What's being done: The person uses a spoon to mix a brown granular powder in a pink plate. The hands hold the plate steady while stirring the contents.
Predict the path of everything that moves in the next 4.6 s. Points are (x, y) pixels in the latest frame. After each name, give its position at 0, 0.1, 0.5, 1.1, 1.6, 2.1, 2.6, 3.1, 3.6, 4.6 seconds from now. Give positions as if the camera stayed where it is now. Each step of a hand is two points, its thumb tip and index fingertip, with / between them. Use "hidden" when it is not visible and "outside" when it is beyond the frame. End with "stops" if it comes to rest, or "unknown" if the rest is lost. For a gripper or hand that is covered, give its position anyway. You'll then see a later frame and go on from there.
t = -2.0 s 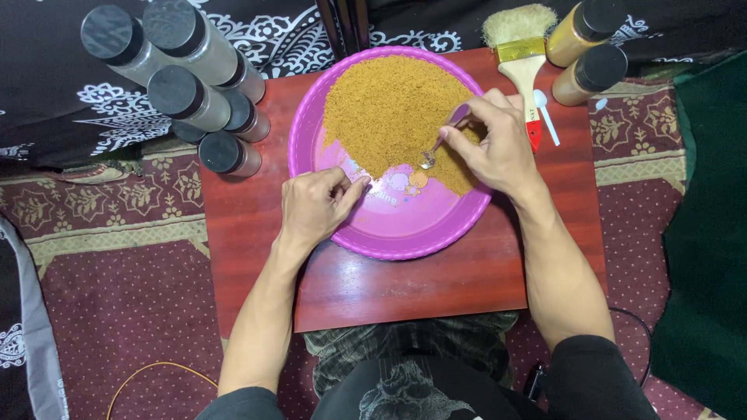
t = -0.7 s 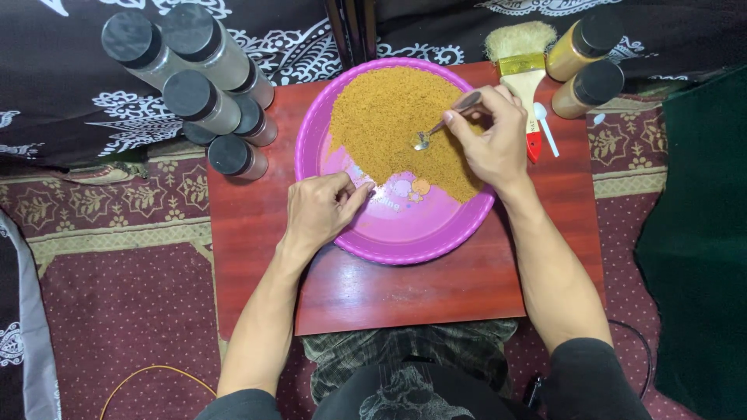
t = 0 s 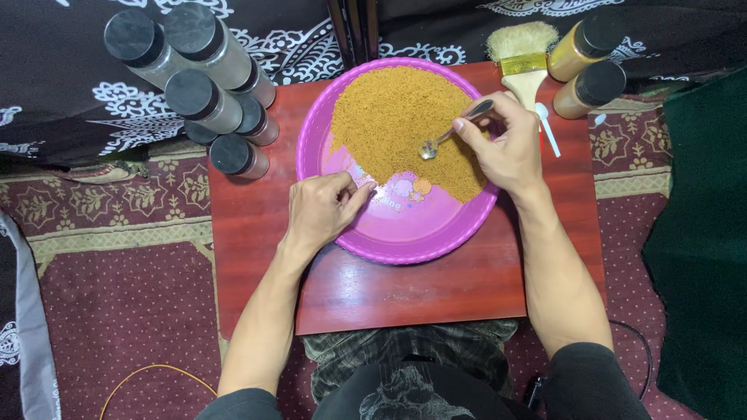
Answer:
small metal spoon: (452, 132) (451, 137) (454, 145) (455, 155) (452, 156) (432, 155) (442, 145) (451, 152) (449, 152) (459, 143)
right hand: (456, 122)/(463, 115) (454, 126)/(462, 118) (457, 137)/(464, 128) (455, 149)/(462, 140) (454, 153)/(459, 146) (432, 151)/(439, 144) (446, 140)/(454, 133) (453, 146)/(460, 139) (453, 144)/(459, 136) (460, 135)/(470, 130)

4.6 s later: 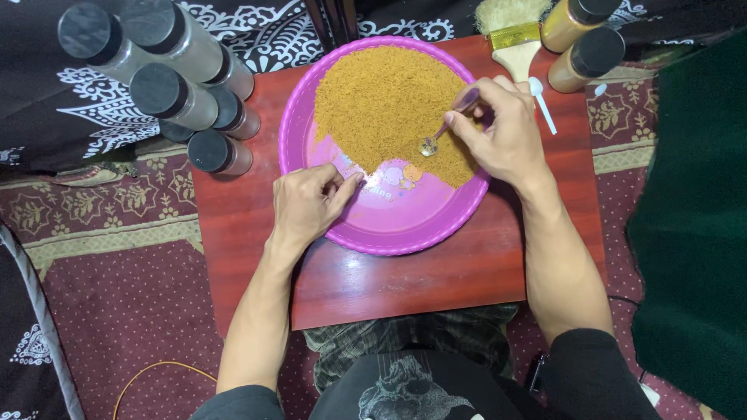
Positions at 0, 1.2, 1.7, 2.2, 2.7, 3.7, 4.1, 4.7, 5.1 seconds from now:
small metal spoon: (446, 126) (445, 129) (437, 119) (428, 129) (427, 133) (417, 143) (428, 136) (428, 143) (430, 153)
pink plate of brown powder: (386, 146) (385, 146) (384, 149) (385, 149) (385, 149) (384, 149) (387, 151) (400, 162) (404, 185)
left hand: (356, 176)/(337, 192) (354, 176)/(337, 192) (352, 178)/(335, 192) (353, 177)/(334, 191) (353, 178)/(335, 192) (352, 178)/(334, 192) (361, 186)/(344, 198) (408, 238)/(387, 248) (429, 265)/(405, 267)
right hand: (447, 118)/(456, 112) (445, 124)/(452, 115) (439, 108)/(449, 100) (429, 126)/(436, 113) (425, 131)/(435, 122) (418, 138)/(425, 130) (428, 131)/(435, 122) (427, 140)/(430, 132) (428, 148)/(431, 138)

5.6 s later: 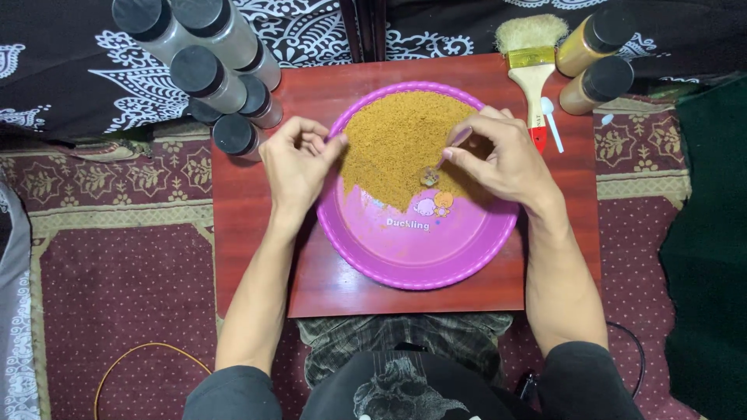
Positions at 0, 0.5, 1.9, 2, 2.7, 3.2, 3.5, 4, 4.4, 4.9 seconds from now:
small metal spoon: (445, 157) (452, 153) (418, 171) (422, 165) (453, 142) (478, 132) (447, 157) (434, 162) (455, 150) (474, 131)
left hand: (341, 140)/(329, 132) (344, 140)/(329, 118) (335, 138)/(333, 116) stops
right hand: (444, 153)/(447, 141) (452, 150)/(457, 136) (418, 170)/(419, 163) (424, 164)/(427, 157) (455, 136)/(462, 127) (481, 119)/(494, 116) (450, 152)/(454, 139) (432, 169)/(435, 157) (451, 146)/(459, 138) (478, 120)/(488, 117)

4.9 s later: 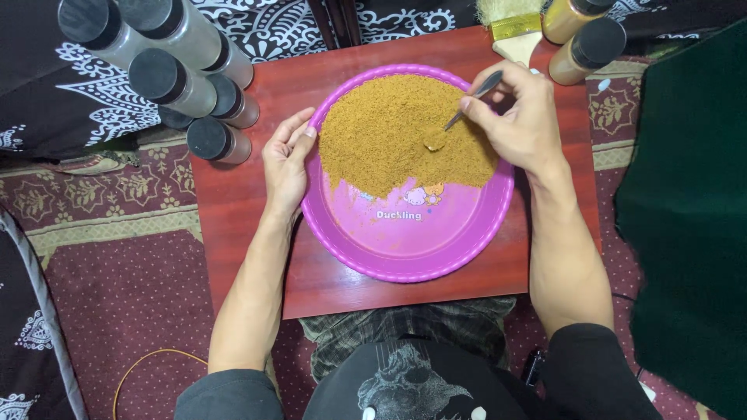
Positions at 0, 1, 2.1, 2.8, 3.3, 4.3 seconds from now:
small metal spoon: (459, 114) (459, 111) (463, 145) (459, 96) (462, 142) (471, 98)
right hand: (462, 102)/(472, 98) (454, 111)/(460, 113) (459, 139)/(464, 135) (459, 91)/(467, 86) (475, 134)/(479, 131) (476, 89)/(484, 77)

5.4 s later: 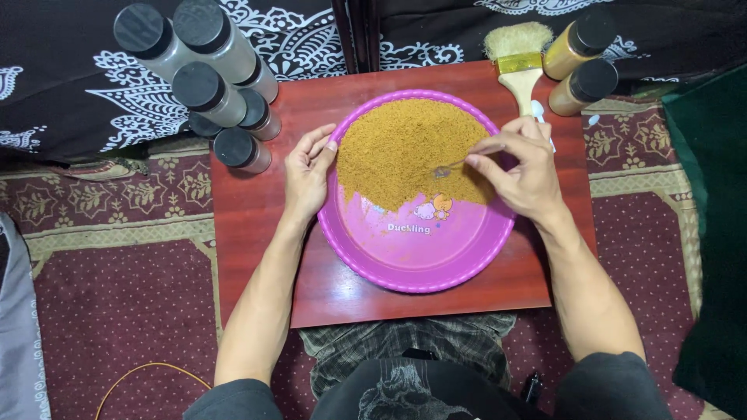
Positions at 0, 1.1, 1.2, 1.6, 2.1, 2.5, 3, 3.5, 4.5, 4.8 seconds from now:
small metal spoon: (467, 161) (479, 182) (479, 179) (473, 138) (484, 128) (487, 186) (483, 144) (498, 162) (501, 134) (490, 146)
right hand: (469, 156)/(473, 151) (484, 178)/(490, 171) (484, 173)/(489, 166) (477, 133)/(483, 124) (494, 113)/(499, 105) (492, 181)/(498, 173) (488, 138)/(495, 131) (501, 153)/(509, 144) (508, 125)/(517, 116) (498, 137)/(508, 129)

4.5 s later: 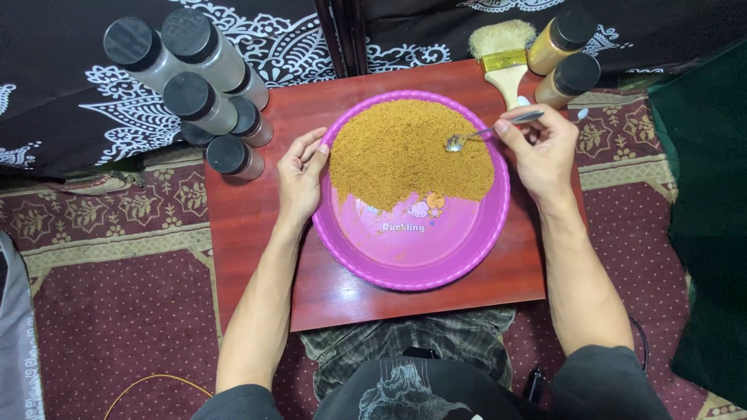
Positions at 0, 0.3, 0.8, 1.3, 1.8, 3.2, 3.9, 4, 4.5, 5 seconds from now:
small metal spoon: (488, 129) (478, 142) (463, 189) (452, 187) (452, 179) (452, 164) (451, 158) (456, 164) (449, 175) (435, 167)
right hand: (493, 121)/(502, 111) (484, 132)/(494, 125) (466, 185)/(467, 182) (450, 186)/(451, 182) (447, 180)/(450, 174) (451, 161)/(454, 151) (453, 154)/(456, 144) (457, 160)/(460, 148) (451, 174)/(453, 162) (434, 167)/(437, 160)

